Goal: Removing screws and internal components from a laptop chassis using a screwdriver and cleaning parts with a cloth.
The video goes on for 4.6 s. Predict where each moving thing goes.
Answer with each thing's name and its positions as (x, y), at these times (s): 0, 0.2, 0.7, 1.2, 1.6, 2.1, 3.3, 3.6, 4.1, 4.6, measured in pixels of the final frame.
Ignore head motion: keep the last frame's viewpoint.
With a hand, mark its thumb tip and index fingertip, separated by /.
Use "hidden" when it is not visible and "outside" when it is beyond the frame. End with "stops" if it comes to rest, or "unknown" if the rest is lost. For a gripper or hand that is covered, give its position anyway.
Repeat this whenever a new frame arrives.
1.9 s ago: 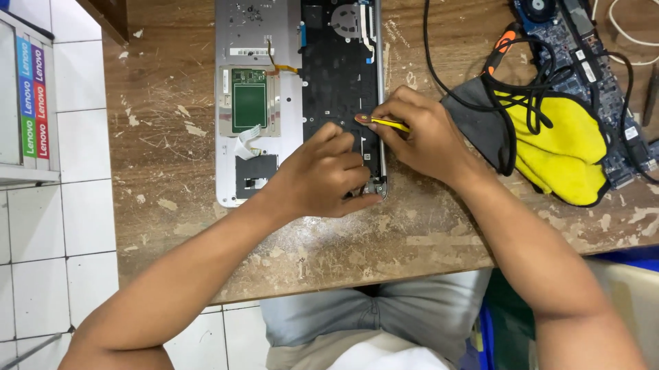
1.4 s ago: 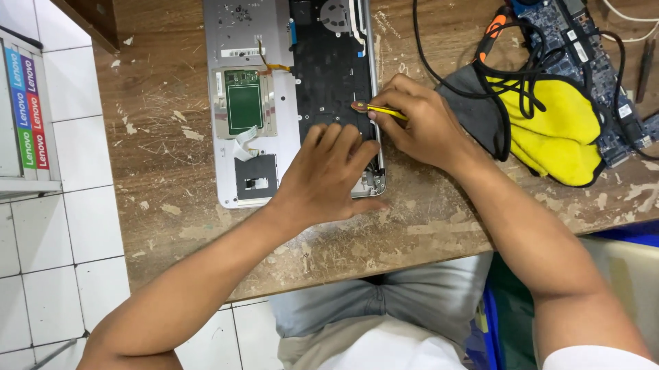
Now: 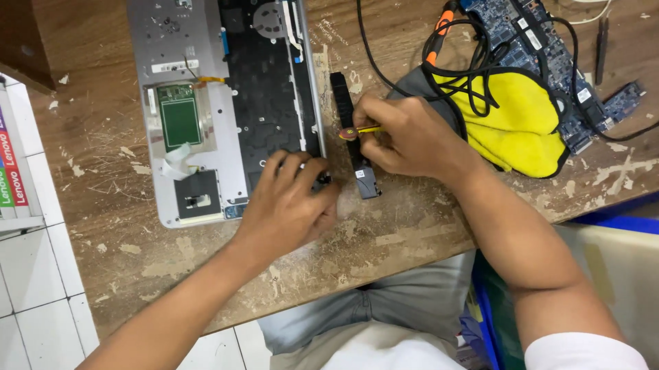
silver laptop chassis: (231, 103) (208, 92) (196, 78) stops
long black plastic strip: (353, 135) (349, 138) (323, 155) (315, 133) (326, 146) (323, 155) (357, 192) (351, 190) stops
yellow and red toothbrush: (375, 128) (370, 134) (361, 158) (365, 116) (355, 128) stops
yellow and gray cloth: (494, 118) (494, 118) (494, 118) (494, 118) (494, 118) (508, 111) (507, 141) (497, 144) stops
left hand: (330, 201)/(330, 193) (305, 169)/(303, 167) (334, 184)/(312, 152) (317, 174)/(300, 133) (317, 188)/(329, 149) (328, 178)/(338, 158) (354, 205)/(368, 183) (351, 206)/(360, 181) (343, 206)/(356, 171) (345, 201)/(358, 158)
right hand: (364, 138)/(364, 128) (359, 144)/(358, 135) (343, 167)/(333, 153) (348, 121)/(353, 100) (363, 99)/(365, 92) (434, 128)/(440, 122) (435, 141)/(435, 121) (423, 143)/(431, 125) (424, 135)/(428, 118) (420, 140)/(428, 121)

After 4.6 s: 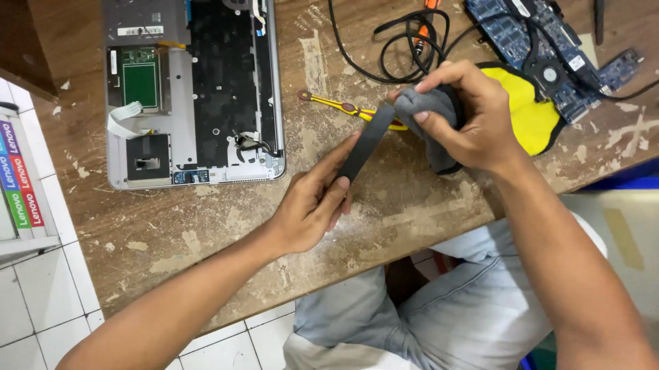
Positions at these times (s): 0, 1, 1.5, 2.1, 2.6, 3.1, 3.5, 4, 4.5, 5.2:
long black plastic strip: (350, 171) (334, 185) (335, 183) (330, 186) (340, 188) (337, 186) (335, 187) (335, 189) (328, 178) (327, 185)
yellow and gray cloth: (499, 108) (470, 111) (483, 112) (494, 113) (495, 115) (473, 125) (463, 130) (458, 135) (475, 131) (453, 135)
left hand: (346, 178)/(355, 133) (338, 172)/(363, 146) (342, 187)/(369, 152) (336, 177)/(370, 158) (357, 195)/(374, 150) (358, 182)/(361, 145) (335, 184)/(352, 146) (336, 175)/(358, 144) (333, 161)/(357, 135) (335, 164)/(357, 135)
right hand: (417, 110)/(423, 89) (393, 125)/(385, 124) (401, 125)/(395, 107) (406, 120)/(409, 111) (396, 125)/(397, 123) (369, 145)/(374, 145) (361, 146)/(363, 146) (360, 150)/(357, 149) (407, 114)/(411, 106) (347, 164)/(348, 157)

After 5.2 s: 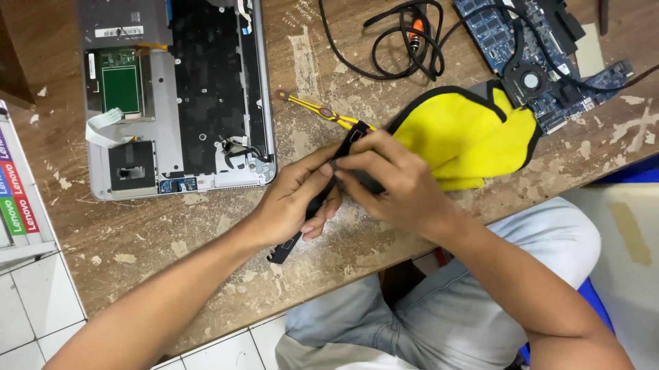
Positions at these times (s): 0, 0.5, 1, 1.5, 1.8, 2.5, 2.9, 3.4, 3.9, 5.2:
long black plastic strip: (320, 192) (315, 195) (306, 191) (311, 187) (317, 188) (323, 195) (319, 196) (315, 197) (320, 196) (321, 189)
yellow and gray cloth: (453, 139) (430, 150) (427, 145) (421, 165) (449, 163) (472, 153) (474, 154) (469, 152) (456, 156) (472, 159)
blue laptop motherboard: (522, 53) (522, 53) (529, 34) (535, 38) stops
left hand: (328, 170)/(351, 138) (335, 166)/(353, 163) (316, 160)/(344, 149) (324, 157)/(346, 157) (331, 167)/(351, 160) (336, 176)/(362, 154) (331, 175)/(359, 155) (326, 173)/(354, 154) (323, 180)/(357, 168) (323, 175)/(354, 147)
right hand: (340, 170)/(341, 163) (476, 56)/(479, 60) (521, 90)/(496, 64) (459, 78)/(458, 79) (342, 174)/(342, 163) (367, 137)/(366, 131) (358, 137)/(358, 131) (356, 135)/(359, 131) (341, 169)/(336, 163) (341, 179)/(336, 175)

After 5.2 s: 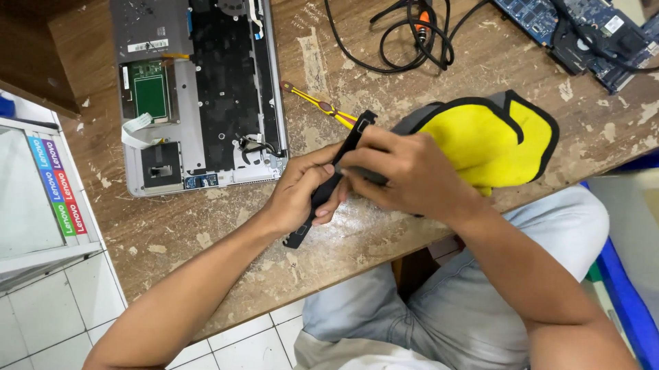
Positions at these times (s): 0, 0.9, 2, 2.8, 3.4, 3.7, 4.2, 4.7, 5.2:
long black plastic strip: (329, 180) (329, 180) (319, 192) (313, 173) (314, 159) (317, 158) (315, 162) (312, 157) (313, 163)
yellow and gray cloth: (476, 144) (476, 158) (454, 175) (420, 196) (413, 195) (415, 197) (408, 196) (413, 195) (416, 193)
left hand: (330, 166)/(360, 138) (331, 160)/(358, 134) (312, 149)/(347, 175) (298, 139)/(340, 130) (307, 137)/(336, 124) (310, 136)/(334, 129) (305, 138)/(330, 133) stops
right hand: (348, 169)/(343, 165) (348, 148)/(348, 140) (337, 148)/(337, 141) (303, 212)/(306, 207) (306, 207)/(307, 206) (312, 192)/(311, 192) (305, 239)/(305, 237) (302, 232)/(307, 231) (316, 244)/(311, 242)

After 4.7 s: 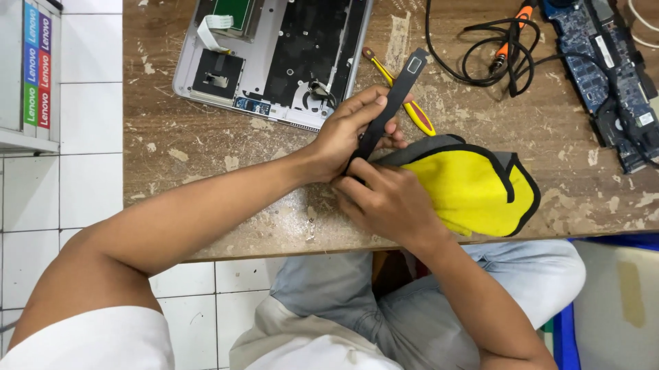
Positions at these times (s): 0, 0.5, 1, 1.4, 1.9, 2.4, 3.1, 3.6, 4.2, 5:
long black plastic strip: (380, 121) (378, 127) (380, 127) (384, 130) (385, 133) (387, 134) (391, 139) (392, 142) (381, 147) (378, 147)
yellow and gray cloth: (463, 187) (466, 186) (469, 189) (491, 187) (492, 176) (517, 165) (548, 164) (547, 162) (537, 162) (531, 165)
left hand: (383, 97)/(407, 99) (383, 100)/(405, 104) (385, 100)/(406, 104) (393, 99)/(411, 103) (398, 96)/(420, 104) (396, 104)/(411, 114) (405, 115)/(419, 115) (408, 125)/(415, 101) (400, 119)/(412, 104) (394, 119)/(407, 104)
right hand: (340, 188)/(345, 188) (348, 205)/(345, 200) (345, 199)/(347, 193) (368, 165)/(368, 157) (370, 151)/(367, 143) (400, 118)/(401, 112) (476, 77)/(474, 73) (464, 81)/(463, 80) (453, 92)/(442, 93) (441, 108)/(427, 107)

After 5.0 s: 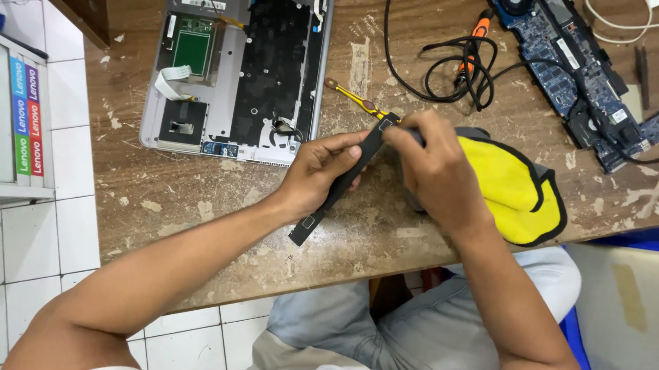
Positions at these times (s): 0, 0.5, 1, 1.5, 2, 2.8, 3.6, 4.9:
long black plastic strip: (345, 179) (344, 175) (340, 174) (342, 174) (344, 170) (348, 161) (382, 140) (382, 153)
yellow and gray cloth: (496, 187) (484, 187) (438, 204) (423, 208) (421, 213) (415, 221) (470, 208) (493, 207)
left hand: (357, 151)/(369, 133) (355, 146)/(366, 129) (353, 144)/(368, 123) (352, 147)/(367, 125) (351, 142)/(365, 122) (354, 134)/(366, 115) (354, 149)/(380, 157) (358, 161)/(383, 165)
right hand: (401, 137)/(389, 136) (380, 152)/(368, 156) (328, 210)/(312, 208) (312, 229)/(294, 225) (317, 225)/(294, 222) (305, 247)/(282, 239) (359, 177)/(353, 174) (380, 165)/(379, 159)

